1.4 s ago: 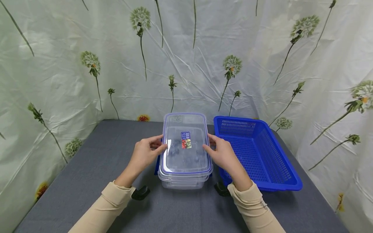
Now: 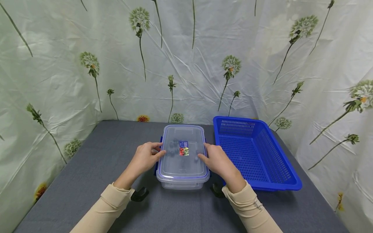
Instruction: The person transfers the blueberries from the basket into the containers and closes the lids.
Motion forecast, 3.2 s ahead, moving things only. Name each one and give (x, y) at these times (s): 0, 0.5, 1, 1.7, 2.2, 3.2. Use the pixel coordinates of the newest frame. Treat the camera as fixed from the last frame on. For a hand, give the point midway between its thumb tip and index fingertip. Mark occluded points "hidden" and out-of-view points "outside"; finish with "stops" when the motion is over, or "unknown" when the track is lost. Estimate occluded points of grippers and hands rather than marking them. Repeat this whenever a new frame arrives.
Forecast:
left hand: (162, 149) (162, 148) (159, 149) (155, 150) (150, 156) (155, 156)
right hand: (200, 150) (200, 151) (198, 151) (197, 152) (195, 159) (198, 155)

